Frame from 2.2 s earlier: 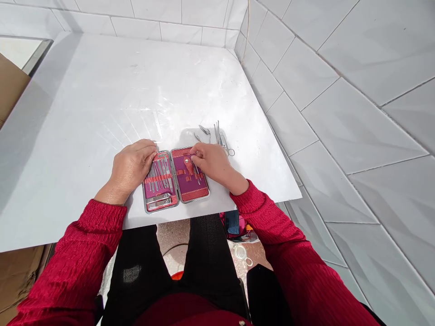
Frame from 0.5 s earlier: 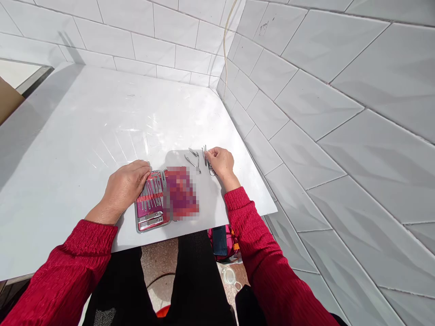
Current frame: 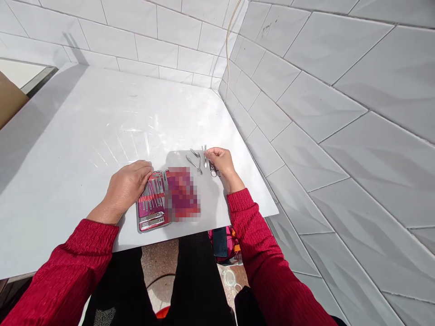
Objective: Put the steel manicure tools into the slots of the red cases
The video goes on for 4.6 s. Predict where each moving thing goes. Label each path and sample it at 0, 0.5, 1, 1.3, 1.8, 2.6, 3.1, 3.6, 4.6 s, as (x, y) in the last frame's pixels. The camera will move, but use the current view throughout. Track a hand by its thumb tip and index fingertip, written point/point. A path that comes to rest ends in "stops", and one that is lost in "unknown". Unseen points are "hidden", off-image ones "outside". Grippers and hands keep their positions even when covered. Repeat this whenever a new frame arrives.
slim steel cuticle pusher: (205, 158) (207, 157) (189, 180) (190, 183) (190, 183) (192, 187) (193, 189) (191, 190) hidden
right hand: (204, 153)/(206, 157) (203, 151)/(207, 156) (187, 173)/(192, 178) (187, 177)/(192, 181) (189, 183)/(181, 175) (187, 176)/(188, 178) (187, 177)/(189, 181) (199, 162)/(199, 166) (204, 156)/(204, 161)

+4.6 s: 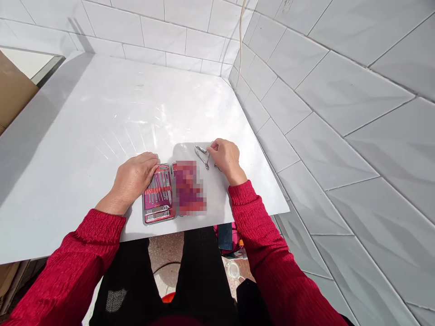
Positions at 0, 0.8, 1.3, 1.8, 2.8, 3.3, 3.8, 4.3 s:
steel cuticle nipper: (203, 157) (202, 151) (195, 152) (194, 156) (194, 164) stops
left hand: (157, 165)/(160, 168) (157, 165)/(160, 166) (185, 175)/(192, 171) (187, 174)/(191, 175) (188, 178)/(194, 176) (185, 171)/(187, 169) (196, 172)/(186, 176) (192, 171)/(189, 176)
right hand: (211, 149)/(211, 153) (206, 150)/(203, 142) (196, 152)/(193, 141) (197, 152)/(191, 142) (188, 160)/(183, 152) (193, 160)/(189, 164) stops

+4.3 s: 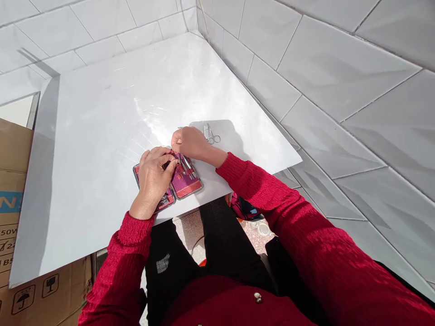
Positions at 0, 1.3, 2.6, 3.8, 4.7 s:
steel cuticle nipper: (175, 154) (175, 157) (175, 165) stops
small steel nail clipper: (206, 131) (206, 131) (183, 130) (172, 145) (167, 155)
left hand: (174, 158)/(176, 163) (176, 163)/(175, 162) (161, 160)/(165, 159) (154, 161)/(160, 165) (154, 161)/(160, 168)
right hand: (176, 147)/(175, 151) (176, 154)/(174, 157) (186, 131)/(186, 133) (178, 144)/(181, 147) (175, 153)/(177, 156)

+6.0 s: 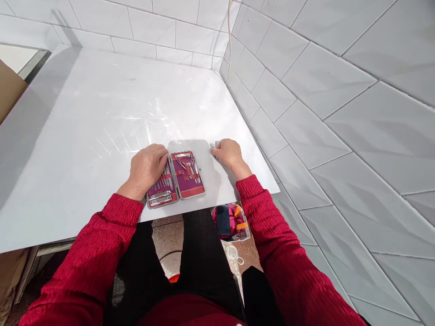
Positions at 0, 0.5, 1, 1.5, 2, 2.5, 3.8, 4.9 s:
wide steel nail clipper: (214, 147) (195, 172) (183, 174) stops
small steel scissors: hidden (214, 152) (214, 152) (214, 152) (218, 152) (217, 158) (197, 192) (191, 183)
left hand: (166, 154)/(168, 160) (166, 155)/(168, 160) (168, 155)/(170, 162) (168, 155)/(170, 162) (167, 155)/(170, 161) (168, 154)/(170, 161) (167, 156)/(171, 160) (156, 157)/(162, 159)
right hand: (215, 152)/(217, 157) (202, 171)/(201, 174) (184, 179)/(186, 182) (202, 161)/(202, 159) (219, 159)/(220, 160) (221, 162)/(222, 164) (207, 199)/(210, 203) (204, 177)/(206, 182)

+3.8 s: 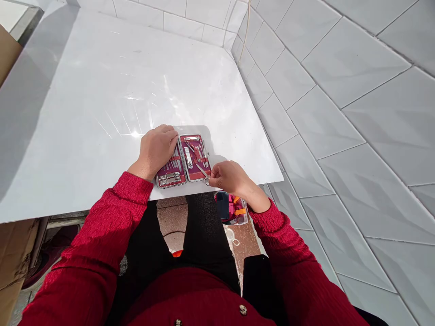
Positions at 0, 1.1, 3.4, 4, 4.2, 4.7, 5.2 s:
small steel scissors: (205, 175) (198, 166) (198, 166) hidden hidden hidden hidden
pair of large steel nail clippers: (169, 178) (169, 178) (169, 178) (172, 176) (172, 177) (178, 177) (173, 163)
left hand: (176, 136)/(179, 142) (166, 136)/(172, 139) (167, 184)/(165, 171) (168, 188)/(164, 172) (163, 186)/(159, 173) (163, 187)/(161, 174) (161, 189)/(163, 181)
right hand: (215, 182)/(218, 186) (213, 160)/(214, 166) (337, 293)/(284, 264) (180, 183)/(174, 180) (175, 178)/(168, 173) (178, 178)/(178, 177) (174, 166)/(175, 164)

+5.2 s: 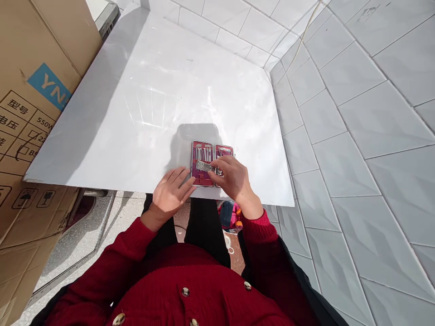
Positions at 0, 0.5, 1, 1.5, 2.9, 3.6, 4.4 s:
pair of large steel nail clippers: (205, 167) (172, 159) stops
bunch of thin steel manicure picks: (198, 155) (198, 155) (198, 155) (197, 156) (198, 152) (172, 147) (172, 146)
right hand: (209, 170)/(209, 169) (182, 160)/(183, 154) (195, 152)/(202, 156) (199, 151)/(201, 150) (199, 142)/(200, 146) (174, 139)/(176, 142) (199, 154)/(199, 160)

